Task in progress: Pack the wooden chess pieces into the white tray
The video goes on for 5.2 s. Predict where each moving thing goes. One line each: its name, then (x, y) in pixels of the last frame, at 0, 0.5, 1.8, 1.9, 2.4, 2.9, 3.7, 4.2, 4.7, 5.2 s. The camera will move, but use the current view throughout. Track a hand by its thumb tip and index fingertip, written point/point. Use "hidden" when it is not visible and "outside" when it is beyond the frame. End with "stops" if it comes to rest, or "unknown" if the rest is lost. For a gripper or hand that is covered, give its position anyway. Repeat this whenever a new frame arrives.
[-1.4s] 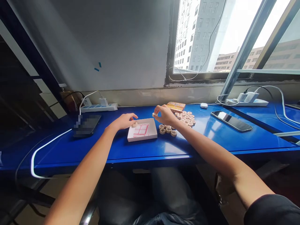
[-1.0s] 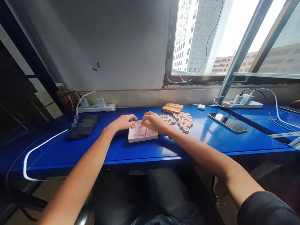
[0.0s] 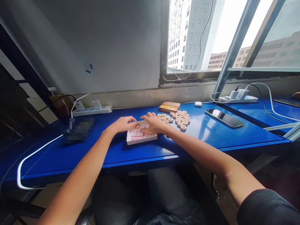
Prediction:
round wooden chess piece: hidden hidden (158, 116) (157, 115) (144, 124) stops
round wooden chess piece: hidden hidden hidden hidden hidden hidden (160, 115) (149, 121) stops
right hand: (141, 130)/(140, 119) (145, 119)/(145, 113) (160, 119)/(156, 115) (159, 117)/(156, 113) (147, 121)/(147, 122) (149, 124)/(143, 125) (160, 116)/(158, 113) (148, 122)/(147, 120) (151, 122)/(151, 124) (163, 112)/(160, 110)

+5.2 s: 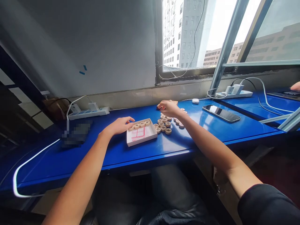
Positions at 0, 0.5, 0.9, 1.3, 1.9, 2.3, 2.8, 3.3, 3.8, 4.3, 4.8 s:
round wooden chess piece: hidden (160, 114) (145, 118) (132, 134) (132, 132) (132, 133) (132, 133) (132, 133) (132, 133) (132, 133) hidden
round wooden chess piece: hidden hidden hidden hidden hidden (158, 113) (137, 130) (137, 130) (137, 131) (137, 131) hidden
round wooden chess piece: hidden hidden hidden hidden hidden hidden hidden hidden (158, 113) (142, 125) (141, 127)
left hand: (133, 125)/(135, 122) (133, 124)/(135, 122) (134, 124)/(135, 122) (135, 123)/(135, 122) (135, 129)/(134, 123) (136, 129)/(135, 124) (135, 126)/(135, 124) (138, 130)/(137, 123) (138, 126)/(136, 124) stops
right hand: (161, 111)/(158, 109) (161, 114)/(160, 110) (145, 117)/(144, 116) (144, 118)/(145, 120) (159, 118)/(155, 116) (158, 115)/(157, 111) (143, 127)/(141, 128) (158, 112)/(155, 112) (157, 115)/(156, 112) (140, 120)/(145, 123) (140, 127)/(146, 129)

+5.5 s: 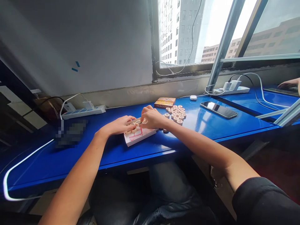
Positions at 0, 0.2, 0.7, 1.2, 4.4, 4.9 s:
right hand: (140, 127)/(142, 124) (140, 126)/(139, 122) (142, 122)/(141, 118) (182, 97)/(191, 94) (145, 125)/(144, 125) (144, 126)/(143, 126)

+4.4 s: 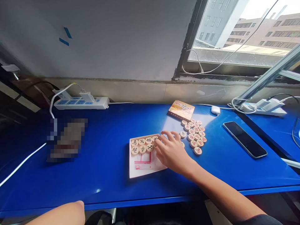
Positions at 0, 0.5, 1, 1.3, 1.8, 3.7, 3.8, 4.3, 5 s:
round wooden chess piece: hidden hidden (169, 155) (166, 146) (158, 145) (135, 161) (135, 161) (135, 167) (136, 159)
right hand: (158, 148)/(156, 147) (156, 150)/(155, 148) (167, 140)/(164, 137) (166, 147)/(164, 144) (156, 148)/(158, 148) (145, 162)/(143, 157) (145, 162)/(143, 157) (145, 161)/(144, 157) (152, 152)/(150, 149)

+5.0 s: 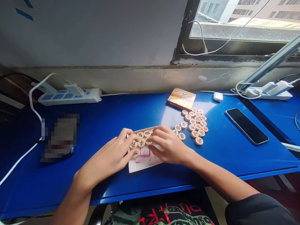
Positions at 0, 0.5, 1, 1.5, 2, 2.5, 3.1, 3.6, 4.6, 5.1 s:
round wooden chess piece: (135, 153) (139, 158) stops
round wooden chess piece: hidden (173, 133) (149, 153) stops
round wooden chess piece: hidden (168, 146) hidden hidden hidden hidden (169, 141) (159, 147) (154, 149) (154, 149)
round wooden chess piece: hidden hidden hidden hidden hidden hidden hidden (179, 129) (178, 127) (164, 145)
left hand: (135, 147)/(137, 142) (134, 140)/(135, 129) (138, 143)/(139, 132) (138, 145)/(142, 135) (140, 147)/(143, 135) (145, 148)/(143, 127) (144, 141)/(145, 126) (142, 129)/(145, 126) (143, 134)/(145, 129) (144, 134)/(145, 129)
right hand: (152, 145)/(150, 142) (172, 133)/(168, 130) (149, 158)/(153, 152) (153, 159)/(151, 155) (151, 156)/(149, 156) (161, 139)/(159, 137) (171, 145)/(169, 142) (161, 151)/(161, 149) (180, 130)/(176, 127) (168, 147)/(164, 144)

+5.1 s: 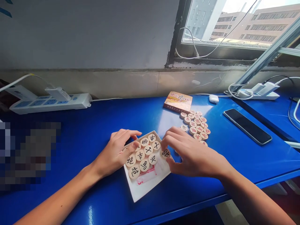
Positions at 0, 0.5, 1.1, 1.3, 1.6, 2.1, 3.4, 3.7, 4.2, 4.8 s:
round wooden chess piece: (179, 149) (179, 149) (179, 149) (179, 149) (176, 147) (168, 147) (141, 187) stops
round wooden chess piece: hidden hidden hidden (186, 145) (186, 145) (186, 145) (186, 145) (186, 145) (176, 135) (153, 174)
right hand: (170, 156)/(165, 152) (165, 156)/(164, 156) (170, 152)/(171, 151) (181, 150)/(181, 146) (177, 148)/(177, 148) (166, 154)/(168, 152) (172, 161)/(167, 152) (184, 154)/(182, 143) (176, 136)/(171, 135) (157, 180)/(155, 184)

